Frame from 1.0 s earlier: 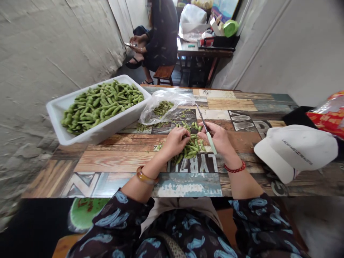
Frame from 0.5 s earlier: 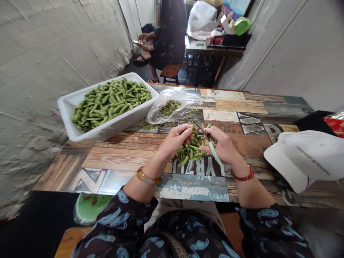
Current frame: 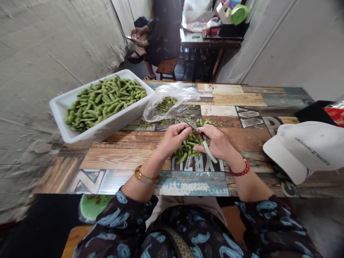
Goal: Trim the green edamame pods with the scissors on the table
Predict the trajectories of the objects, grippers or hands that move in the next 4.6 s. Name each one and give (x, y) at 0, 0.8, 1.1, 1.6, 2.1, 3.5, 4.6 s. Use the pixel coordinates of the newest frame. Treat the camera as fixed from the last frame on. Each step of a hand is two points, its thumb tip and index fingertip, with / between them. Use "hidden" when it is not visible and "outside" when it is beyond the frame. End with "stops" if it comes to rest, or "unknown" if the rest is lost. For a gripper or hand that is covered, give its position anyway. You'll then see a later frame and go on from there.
scissors with pale green handles: (202, 138) (201, 138) (210, 133) (199, 134) (198, 135) (200, 136) (207, 132)
small handful of green edamame pods: (189, 129) (187, 129) (187, 127) (182, 124) (187, 130) (189, 130) (184, 127)
left hand: (193, 129)/(191, 136) (191, 130)/(192, 136) (191, 130)/(190, 129) (185, 123)/(179, 123) (194, 128)/(194, 132) (196, 130)/(194, 136) (190, 129)/(186, 126)
right hand: (192, 149)/(195, 133) (193, 146)/(196, 138) (198, 135)/(201, 126) (191, 144)/(195, 131) (193, 144)/(194, 132) (192, 144)/(195, 136) (197, 139)/(199, 128)

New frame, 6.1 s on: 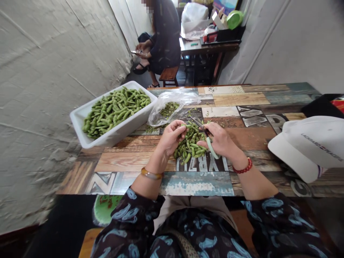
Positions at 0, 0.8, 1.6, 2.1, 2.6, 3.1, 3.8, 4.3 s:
small handful of green edamame pods: (183, 126) (188, 130) (187, 130) (175, 132) (181, 134) (183, 129) (189, 132) (188, 132)
left hand: (188, 128)/(184, 127) (193, 130)/(191, 132) (192, 130)/(189, 132) (178, 127)/(178, 126) (183, 138)/(187, 135) (190, 131)/(188, 131) (194, 134)/(195, 134) (194, 134)/(195, 135)
right hand: (196, 143)/(200, 131) (193, 149)/(196, 134) (194, 145)/(196, 136) (198, 140)/(200, 131) (197, 140)/(200, 131) (196, 143)/(199, 131) (194, 152)/(195, 137) (195, 150)/(197, 138)

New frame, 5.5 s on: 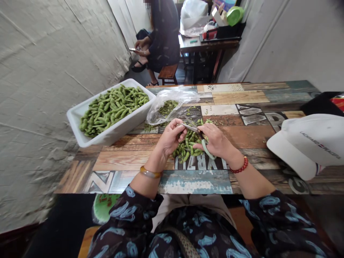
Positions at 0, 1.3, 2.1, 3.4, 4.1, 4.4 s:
scissors with pale green handles: (200, 135) (207, 130) (205, 130) (199, 135) stops
small handful of green edamame pods: (182, 128) (173, 129) (176, 133) (185, 129) (181, 128) (185, 130)
left hand: (187, 127)/(182, 125) (177, 122)/(173, 124) (181, 137)/(180, 137) (192, 130)/(187, 132) (187, 126)/(187, 127) (191, 128)/(190, 133)
right hand: (193, 145)/(195, 132) (198, 136)/(201, 127) (197, 138)/(200, 128) (191, 148)/(194, 134) (193, 142)/(196, 134) (193, 145)/(195, 133)

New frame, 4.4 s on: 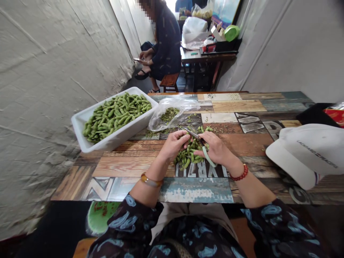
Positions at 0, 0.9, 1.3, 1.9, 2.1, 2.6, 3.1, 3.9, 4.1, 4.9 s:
scissors with pale green handles: (200, 141) (200, 144) (209, 138) (206, 139) (206, 139) (204, 140) (200, 142) (201, 144) (202, 144) (202, 142)
small handful of green edamame pods: (186, 137) (188, 138) (183, 137) (187, 147) (188, 149) (184, 136) (185, 137) (185, 138) (184, 137) (187, 138)
left hand: (192, 135)/(191, 140) (194, 138)/(190, 143) (188, 138)/(188, 135) (192, 152)/(189, 151) (193, 154)/(192, 152) (192, 137)/(188, 138) (194, 138)/(192, 138) (193, 138)/(192, 138) (193, 138)/(189, 139) (194, 137)/(188, 137)
right hand: (194, 151)/(196, 140) (194, 151)/(197, 145) (198, 142)/(201, 137) (198, 143)/(200, 137) (197, 144)/(200, 137) (195, 150)/(198, 138) (193, 156)/(194, 142) (195, 151)/(197, 145) (196, 151)/(197, 145) (193, 153)/(196, 140)

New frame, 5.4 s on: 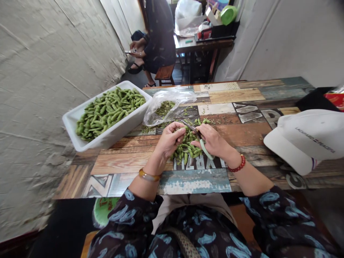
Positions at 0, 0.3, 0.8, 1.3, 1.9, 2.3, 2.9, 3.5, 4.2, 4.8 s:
small handful of green edamame pods: (182, 129) (179, 129) (171, 130) (176, 135) (179, 130) (181, 131) (180, 128) (179, 129) (183, 133) (182, 132)
left hand: (188, 129)/(183, 129) (185, 127)/(180, 126) (176, 124)/(173, 124) (178, 138)/(178, 138) (186, 129)/(182, 129) (190, 131)/(186, 133) (186, 130)/(183, 129) (184, 128)/(177, 126) (190, 131)/(187, 133) (188, 129)/(188, 128)

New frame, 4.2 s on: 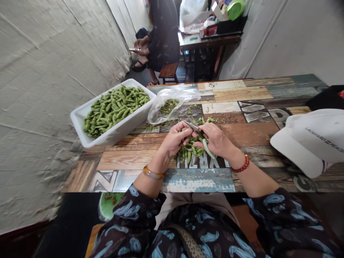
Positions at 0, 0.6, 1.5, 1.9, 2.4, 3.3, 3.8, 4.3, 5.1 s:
scissors with pale green handles: (201, 133) (205, 130) (210, 128) (210, 128) (209, 127) (200, 135) (200, 136) (199, 136) (204, 135)
small handful of green edamame pods: (187, 131) (186, 130) (126, 94) hidden hidden hidden hidden hidden hidden
green edamame pod: hidden hidden hidden (172, 138) (183, 130) (186, 127) stops
left hand: (194, 130)/(191, 131) (192, 128)/(191, 126) (135, 92)/(136, 92) (172, 136)/(172, 138) (186, 133)/(181, 133) (190, 127)/(189, 129) (191, 131)/(191, 133) (191, 132)/(191, 133) (190, 131)/(188, 131)
right hand: (192, 144)/(196, 134) (195, 139)/(199, 129) (199, 134)/(203, 125) (200, 132)/(203, 124) (199, 132)/(203, 123) (194, 148)/(196, 133) (194, 146)/(196, 137) (192, 148)/(195, 137) (197, 142)/(199, 135)

